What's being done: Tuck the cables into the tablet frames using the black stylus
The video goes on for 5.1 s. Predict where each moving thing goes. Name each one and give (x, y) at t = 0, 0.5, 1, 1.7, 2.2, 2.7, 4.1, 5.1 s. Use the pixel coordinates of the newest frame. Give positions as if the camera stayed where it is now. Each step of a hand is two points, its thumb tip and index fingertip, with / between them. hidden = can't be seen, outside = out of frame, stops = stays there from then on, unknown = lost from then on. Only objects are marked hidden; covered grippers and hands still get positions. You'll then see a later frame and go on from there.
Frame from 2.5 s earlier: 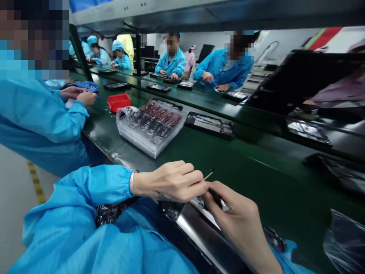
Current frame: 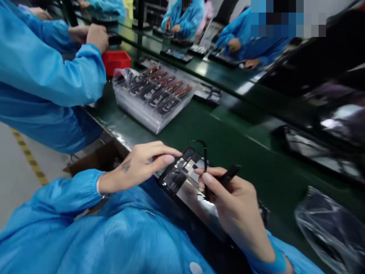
black tweezer-like stylus: (227, 177) (250, 163) (268, 165) (243, 178) (241, 175) (239, 172) (263, 202) (255, 200)
black tablet frame with silver panel: (200, 198) (200, 198) (200, 198) (200, 198) (200, 198) (200, 198) (206, 204) (201, 205)
thin black flex cable: (205, 156) (221, 155) (208, 165) (193, 176) (192, 177) (191, 177) (233, 182) (233, 184)
left hand: (168, 161)/(176, 158) (218, 171)/(203, 174) (239, 154)/(233, 154) (195, 144)/(193, 148) (115, 138)/(117, 136) (131, 146)/(134, 142) (209, 158)/(212, 159) (216, 175)/(218, 175)
right hand: (201, 172)/(194, 171) (227, 158)/(216, 154) (236, 157)/(225, 160) (219, 170)/(214, 171) unknown

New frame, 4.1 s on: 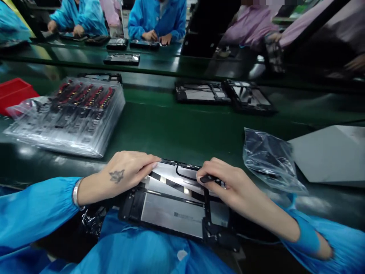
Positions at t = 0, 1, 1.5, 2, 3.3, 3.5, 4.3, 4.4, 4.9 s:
black tweezer-like stylus: (212, 180) (212, 175) (210, 173) (212, 173) (207, 174) (204, 175) (208, 249) (203, 258) (200, 244)
black tablet frame with silver panel: (180, 204) (180, 203) (179, 204) (179, 202) (175, 203) (175, 203) (173, 194) (175, 192) (179, 193)
thin black flex cable: (185, 174) (189, 172) (189, 172) (190, 172) (191, 172) (190, 172) (194, 170) (195, 170) (199, 169)
left hand: (155, 165)/(161, 162) (170, 175)/(175, 171) (169, 174)/(175, 171) (170, 176)/(176, 172) (170, 172)/(182, 168) (171, 173)/(183, 169) (184, 166)/(191, 166) (181, 159)/(184, 161) (194, 160)/(186, 158)
right hand: (201, 175)/(200, 182) (203, 172)/(202, 178) (202, 172)/(202, 178) (202, 171)/(203, 177) (202, 173)/(204, 177) (202, 174)/(204, 177) (225, 249)/(176, 226) (210, 273)/(175, 222) (189, 242)/(174, 230)

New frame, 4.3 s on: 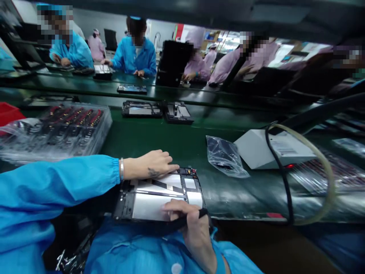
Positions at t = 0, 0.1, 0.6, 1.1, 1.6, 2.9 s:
black tweezer-like stylus: (185, 220) (181, 222) (180, 216) (210, 199) (240, 182) (217, 210)
black tablet frame with silver panel: (161, 196) (162, 194) (164, 193) (183, 174) (201, 157) (164, 192)
left hand: (166, 169)/(172, 169) (163, 164)/(166, 166) (171, 159)/(166, 160) (169, 139)/(166, 147) (164, 146)/(155, 159) (160, 156)/(157, 148)
right hand: (195, 215)/(162, 212) (185, 230)/(160, 204) (173, 221)/(160, 209) unknown

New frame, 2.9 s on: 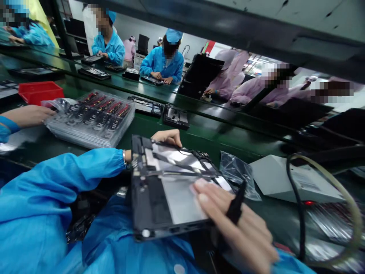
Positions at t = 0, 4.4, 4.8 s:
black tweezer-like stylus: (234, 212) (305, 213) hidden
left hand: (181, 153)/(178, 147) (233, 170)/(235, 176) outside
right hand: (207, 215)/(206, 196) (291, 203)/(281, 200) unknown

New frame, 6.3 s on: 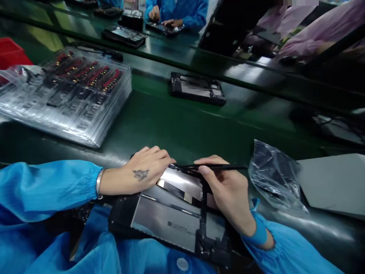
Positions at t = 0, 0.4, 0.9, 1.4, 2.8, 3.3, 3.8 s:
black tweezer-like stylus: (214, 167) (212, 168) (212, 169) (212, 170) hidden hidden (170, 185)
black tablet frame with silver panel: (171, 209) (170, 209) (170, 210) (170, 210) (164, 204) stops

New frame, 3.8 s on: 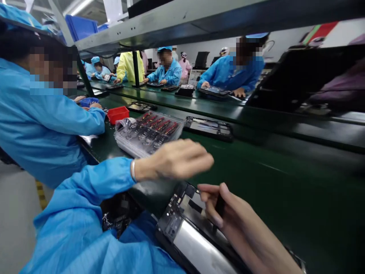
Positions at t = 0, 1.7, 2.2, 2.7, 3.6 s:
black tweezer-like stylus: (220, 207) hidden hidden hidden (254, 194)
left hand: (202, 161)/(204, 157) (205, 198)/(198, 195) (103, 196)/(100, 198) (113, 168)/(114, 170) (225, 207)/(214, 200)

